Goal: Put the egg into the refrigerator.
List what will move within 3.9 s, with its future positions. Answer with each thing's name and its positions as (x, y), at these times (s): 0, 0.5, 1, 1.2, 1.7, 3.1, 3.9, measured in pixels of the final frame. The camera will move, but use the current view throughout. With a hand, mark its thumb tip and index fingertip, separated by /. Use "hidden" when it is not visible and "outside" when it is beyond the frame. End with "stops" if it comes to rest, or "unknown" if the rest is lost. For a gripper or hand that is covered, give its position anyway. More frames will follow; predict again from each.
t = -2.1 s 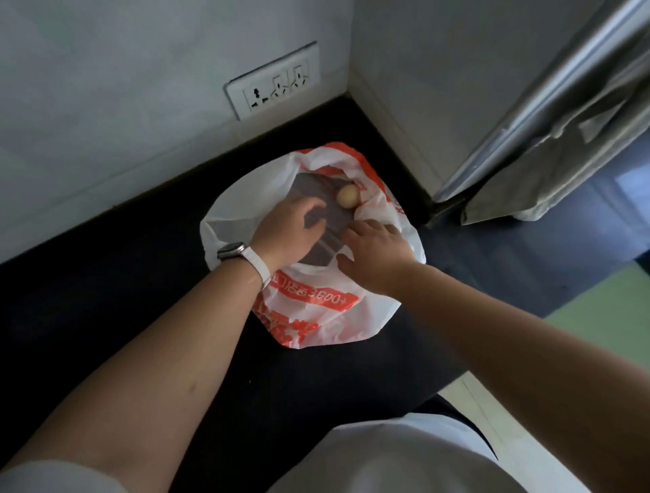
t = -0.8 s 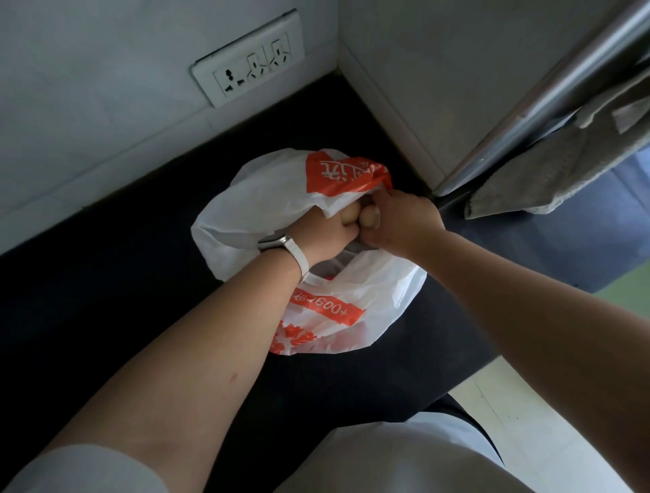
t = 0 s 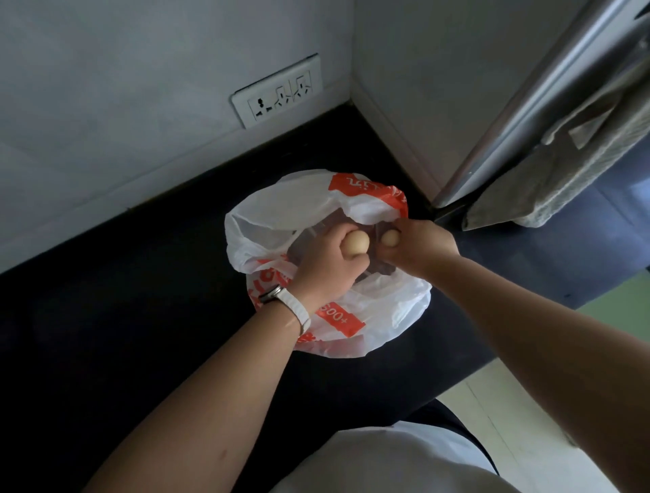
light brown egg: (354, 243) (361, 249) (369, 252) (364, 256) (370, 252) outside hidden
light brown egg: (391, 239) (410, 240) (432, 242) (446, 237) (467, 222) outside hidden
left hand: (365, 255)/(362, 231) (370, 258)/(367, 232) (380, 261)/(376, 231) (377, 259)/(375, 244) (385, 249)/(381, 237) outside unknown
right hand: (376, 247)/(392, 238) (391, 251)/(401, 240) (411, 256)/(421, 244) (422, 251)/(427, 232) (441, 238)/(448, 216) outside unknown

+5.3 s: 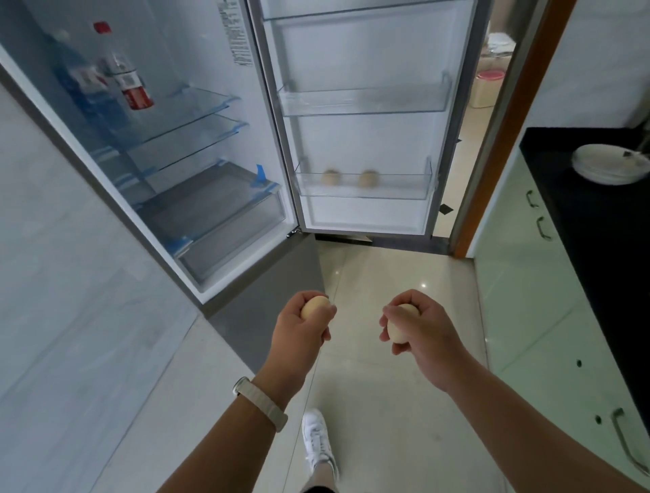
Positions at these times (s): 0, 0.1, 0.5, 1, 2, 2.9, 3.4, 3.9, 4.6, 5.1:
light brown egg: (316, 309) (315, 291) (313, 218) (318, 180) (353, 164) (354, 181) (351, 178) stops
light brown egg: (402, 322) (399, 304) (373, 230) (373, 202) (395, 162) (385, 183) (387, 177) stops
left hand: (329, 308)/(330, 303) (326, 290)/(328, 285) (323, 214)/(320, 208) (326, 174)/(326, 173) (358, 162)/(356, 155) (356, 183)/(354, 181) (352, 170)/(347, 175) (356, 162)/(358, 159) (363, 164)/(369, 160) (377, 183)/(391, 178)
right hand: (385, 310)/(388, 314) (382, 292)/(385, 294) (359, 217)/(358, 216) (362, 187)/(361, 185) (387, 159)/(389, 152) (377, 179)/(385, 177) (386, 168)/(393, 171) (382, 158)/(384, 161) (379, 170)/(390, 173) (388, 183)/(409, 188)

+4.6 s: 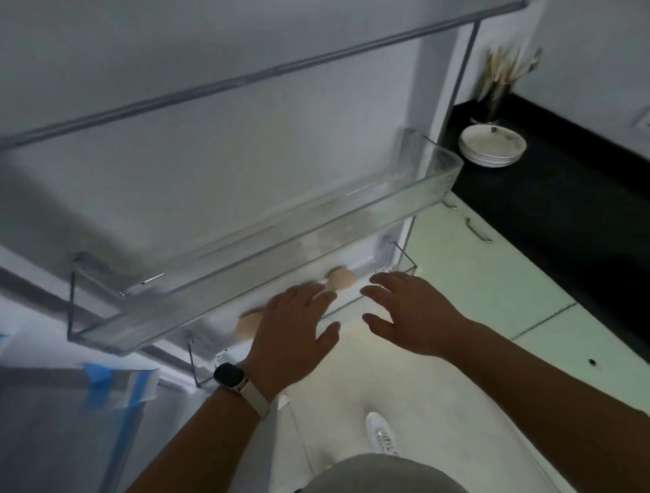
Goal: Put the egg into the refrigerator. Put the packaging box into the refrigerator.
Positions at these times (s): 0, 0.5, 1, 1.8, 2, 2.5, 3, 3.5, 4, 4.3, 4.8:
left hand: (336, 323)/(330, 298) (404, 368)/(407, 335) outside unknown
right hand: (368, 319)/(369, 300) (445, 380)/(452, 346) outside unknown

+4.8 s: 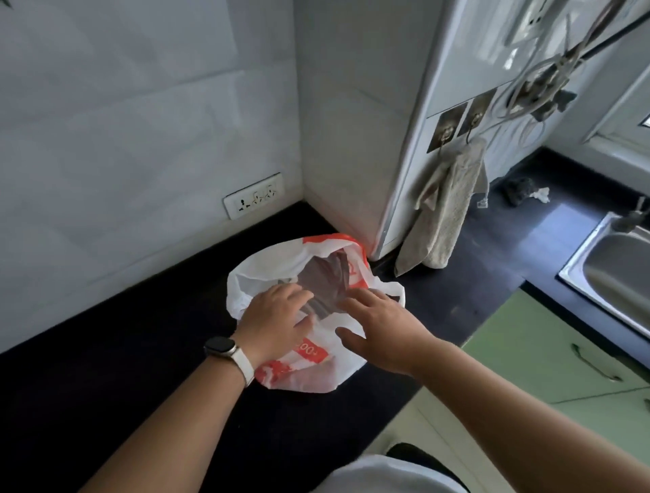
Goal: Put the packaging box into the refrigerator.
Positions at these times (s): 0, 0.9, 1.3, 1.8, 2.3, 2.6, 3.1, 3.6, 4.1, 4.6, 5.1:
red food packet: hidden (286, 329) (283, 337) (284, 327) (284, 310) (294, 291) (298, 268) (297, 276) (300, 301) (309, 297) (344, 342)
white and red plastic bag: (312, 311) (312, 311) (312, 311) (312, 318) (309, 308) (312, 294) (322, 299) (328, 327) stops
left hand: (312, 314)/(310, 291) (294, 369)/(287, 337) (287, 382)/(276, 356) (292, 353)/(276, 325) (274, 310)/(275, 316) (277, 290)/(280, 293) (283, 281)/(278, 276) (281, 275)/(284, 274) (281, 284)/(287, 283) (287, 277)/(295, 274) (329, 332)/(325, 324)
right hand: (338, 331)/(340, 307) (296, 344)/(300, 329) (305, 333)/(308, 342) (305, 331)/(304, 342) (308, 313)/(306, 318) (322, 289)/(318, 294) (335, 270)/(327, 275) (344, 319)/(344, 309) (337, 353)/(335, 329) (351, 283)/(339, 272) (355, 323)/(340, 293)

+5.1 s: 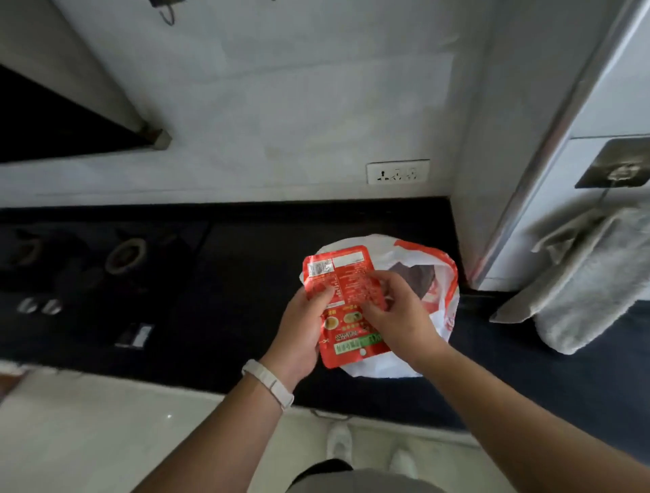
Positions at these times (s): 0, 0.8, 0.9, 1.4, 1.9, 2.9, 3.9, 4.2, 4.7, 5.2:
red food packet: (345, 306) outside outside outside outside outside hidden hidden outside outside
left hand: (334, 287)/(343, 284) outside/(55, 484) outside outside outside outside unknown
right hand: (359, 297)/(369, 270) outside/(85, 472) outside outside outside outside unknown

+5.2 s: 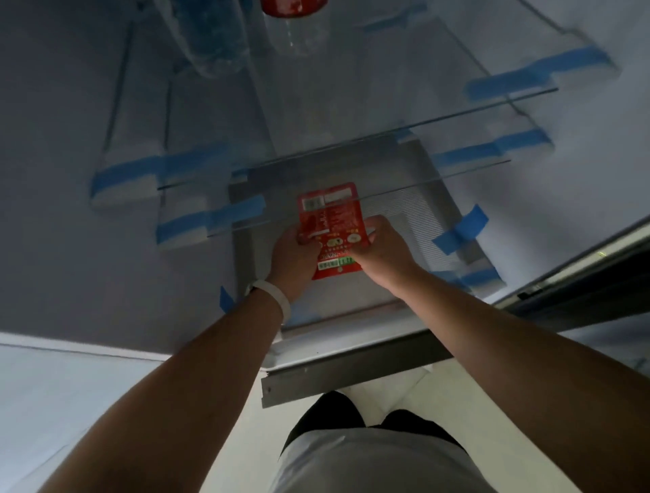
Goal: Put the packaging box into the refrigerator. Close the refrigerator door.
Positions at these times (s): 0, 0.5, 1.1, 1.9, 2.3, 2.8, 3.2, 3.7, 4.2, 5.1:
red food packet: (334, 230) (328, 209) (331, 214) stops
left hand: (315, 245)/(321, 232) (318, 219)/(316, 216) (320, 241)/(317, 238) (391, 358)/(371, 302) outside/(449, 388) outside unknown
right hand: (338, 241)/(351, 235) (342, 217)/(344, 214) (364, 249)/(367, 226) (458, 356)/(447, 300) (577, 490)/(554, 404) outside unknown

